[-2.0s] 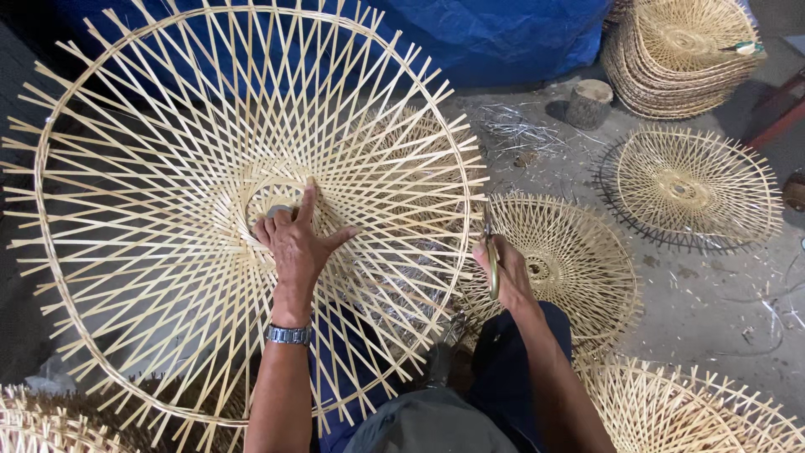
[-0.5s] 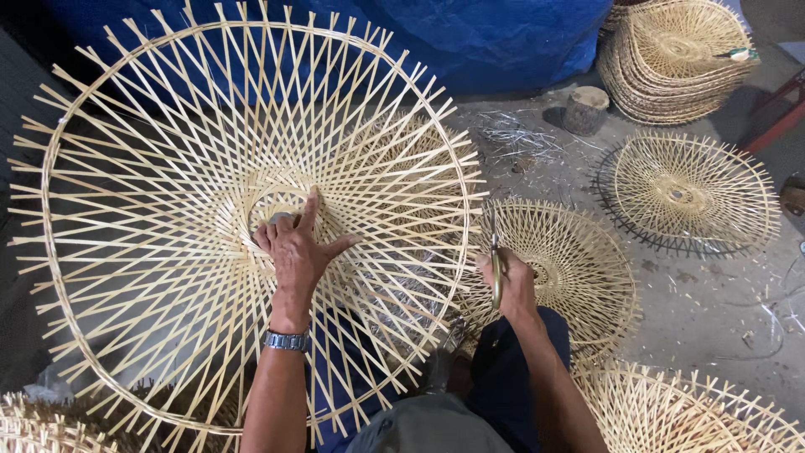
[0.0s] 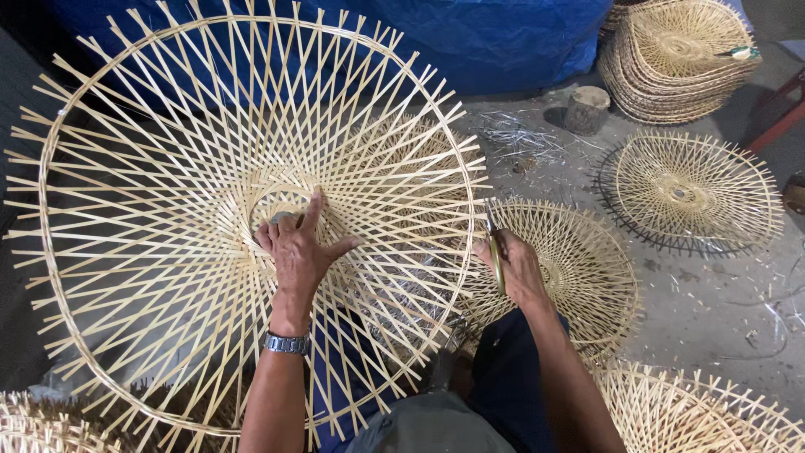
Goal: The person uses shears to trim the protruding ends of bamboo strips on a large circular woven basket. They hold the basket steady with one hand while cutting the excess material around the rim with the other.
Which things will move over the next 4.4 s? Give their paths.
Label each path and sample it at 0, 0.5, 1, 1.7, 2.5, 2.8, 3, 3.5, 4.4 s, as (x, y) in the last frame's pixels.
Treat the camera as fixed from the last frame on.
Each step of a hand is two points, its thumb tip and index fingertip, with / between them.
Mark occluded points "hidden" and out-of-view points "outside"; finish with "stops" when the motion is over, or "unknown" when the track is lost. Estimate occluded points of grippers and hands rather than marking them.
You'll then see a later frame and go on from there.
left hand: (360, 244)/(321, 194) (359, 244)/(322, 194) (359, 252)/(323, 197) (359, 253)/(324, 201) (356, 250)/(322, 201) (359, 254)/(327, 199) (359, 255)/(326, 202) (355, 257)/(322, 205) (361, 261)/(330, 209)

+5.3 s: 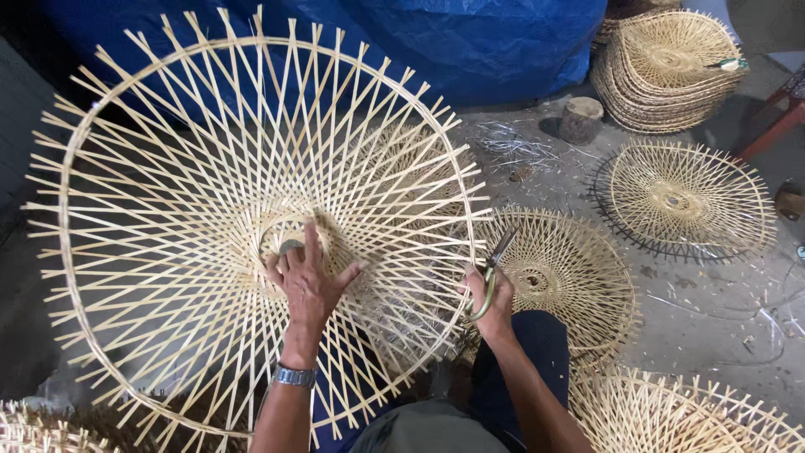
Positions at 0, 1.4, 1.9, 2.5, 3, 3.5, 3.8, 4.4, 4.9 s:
large circular woven bamboo basket: (279, 242) (278, 228) (274, 228) (270, 226) (270, 228) (270, 229) (269, 234) stops
brass-handled shears: (491, 271) (495, 258) (496, 257) (494, 252) (493, 248) (491, 250) (494, 251) (491, 250) (493, 257)
left hand: (364, 267)/(310, 220) (373, 248)/(320, 204) (368, 252)/(319, 206) (364, 250)/(316, 204) (364, 252)/(318, 208) (360, 255)/(318, 209) (359, 257)/(317, 214) (357, 256)/(313, 210) (353, 253)/(308, 210)
right hand: (468, 270)/(467, 277) (481, 256)/(488, 275) (484, 254)/(490, 265) (480, 249)/(486, 262) (479, 243)/(487, 262) (476, 249)/(489, 262) stops

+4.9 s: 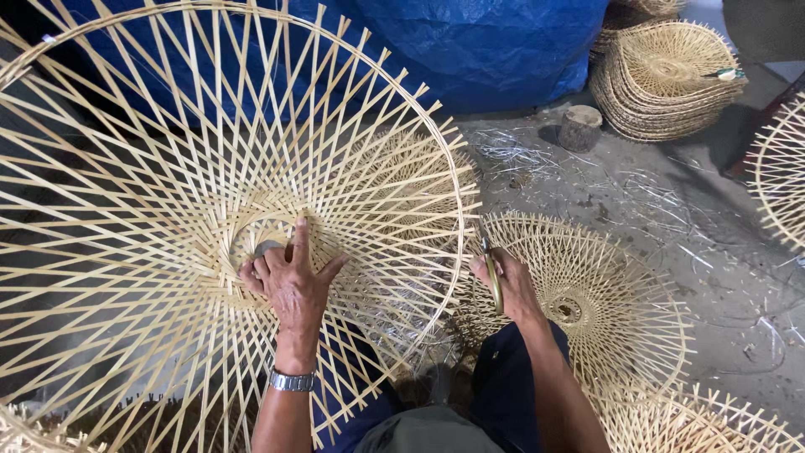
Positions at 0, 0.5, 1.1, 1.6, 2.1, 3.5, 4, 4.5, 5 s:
large circular woven bamboo basket: (257, 244) (256, 244) (255, 245) (256, 246) (259, 245) (258, 251) (272, 232) (268, 225) (264, 226)
brass-handled shears: (491, 266) (482, 256) (482, 255) (488, 255) (489, 252) (496, 265) (523, 282) (506, 265) (501, 261)
left hand: (348, 262)/(303, 218) (348, 261)/(302, 218) (347, 261)/(302, 220) (349, 265)/(305, 222) (350, 266)/(307, 222) (347, 278)/(306, 233) (370, 259)/(314, 212) (362, 253)/(312, 207) (361, 252)/(308, 207)
right hand: (476, 262)/(483, 268) (469, 256)/(477, 266) (469, 255)/(479, 275) (477, 253)/(482, 264) (475, 248)/(485, 267) (476, 258)/(476, 262) (510, 282)/(503, 281) (494, 263)/(493, 267) (488, 257)/(489, 272)

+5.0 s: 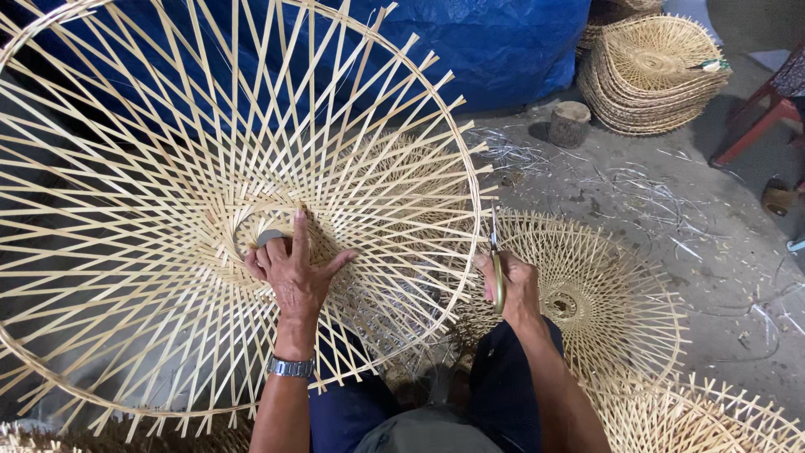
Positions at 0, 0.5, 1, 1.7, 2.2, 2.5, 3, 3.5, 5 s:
large circular woven bamboo basket: (258, 233) (255, 236) (253, 242) (251, 242) (255, 244) (257, 245) (256, 244) (261, 247) (281, 224)
brass-handled shears: (496, 262) (496, 267) (497, 259) (503, 265) (497, 258) (496, 256) (497, 265) (499, 256) (514, 268)
left hand: (356, 256)/(302, 213) (352, 262)/(301, 216) (351, 267)/(298, 222) (343, 275)/(297, 227) (346, 280)/(304, 231) (348, 280)/(306, 230) (344, 284)/(306, 231) (348, 291)/(312, 237) (368, 250)/(313, 208)
right hand: (483, 258)/(484, 272) (487, 265)/(487, 276) (487, 256)/(485, 269) (491, 264)/(492, 272) (485, 256)/(489, 267) (485, 255)/(488, 267) (487, 266)/(489, 272) (486, 256)/(490, 268) (502, 264)/(499, 272)

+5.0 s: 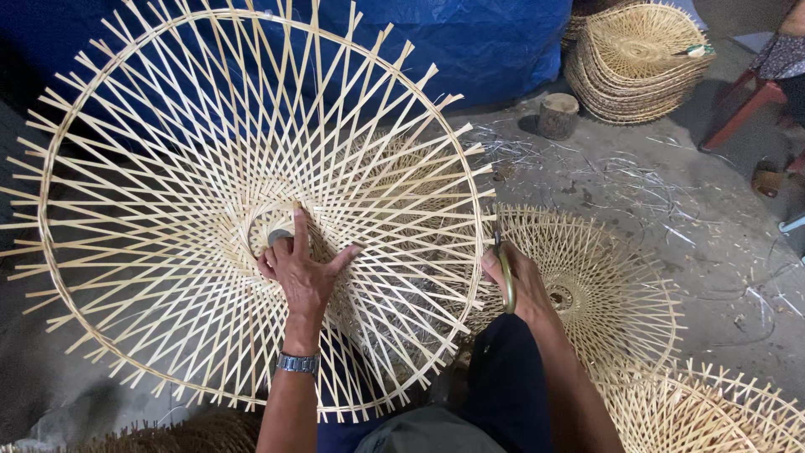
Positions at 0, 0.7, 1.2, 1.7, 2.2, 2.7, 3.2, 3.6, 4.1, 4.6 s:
large circular woven bamboo basket: (269, 229) (263, 236) (254, 238) (256, 241) (253, 241) stops
brass-handled shears: (503, 262) (493, 260) (503, 268) (490, 257) (488, 258) (487, 252) stops
left hand: (359, 251)/(301, 211) (354, 255)/(293, 215) (345, 260)/(288, 219) (345, 266)/(293, 223) (342, 264)/(289, 221) (344, 270)/(295, 225) (340, 271)/(290, 225) (339, 270)/(290, 222) (338, 272)/(292, 226) (340, 277)/(293, 229)
right hand: (491, 258)/(490, 267) (483, 261)/(486, 268) (491, 264)/(488, 274) (478, 256)/(487, 269) (478, 259)/(481, 274) (476, 250)/(479, 263) stops

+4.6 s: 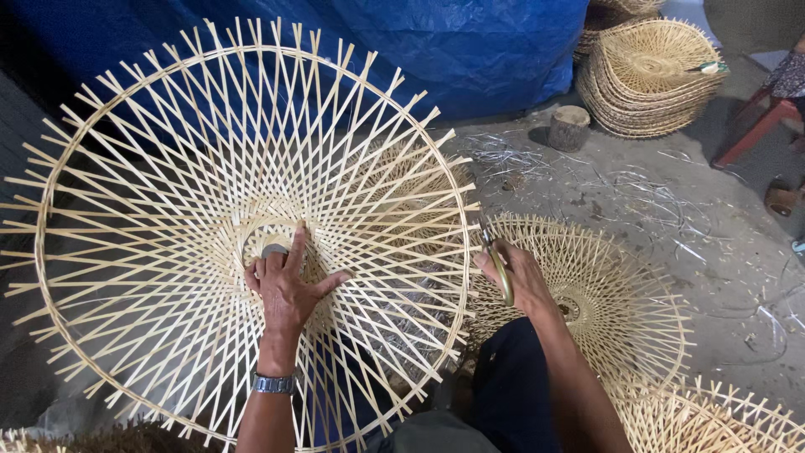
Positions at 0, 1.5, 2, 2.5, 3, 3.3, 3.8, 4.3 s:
brass-handled shears: (494, 257) (492, 280) (486, 268) (489, 269) (493, 264) (486, 258) (484, 256) (491, 261)
left hand: (349, 280)/(305, 231) (353, 251)/(294, 214) (352, 255)/(298, 219) (351, 255)/(297, 219) (349, 259)/(296, 218) stops
right hand: (484, 257)/(490, 266) (476, 276)/(483, 285) (472, 267)/(481, 275) (477, 268)/(482, 284) (480, 263)/(485, 272) (473, 258)/(482, 268) (472, 256)/(480, 273) (480, 261)/(487, 270)

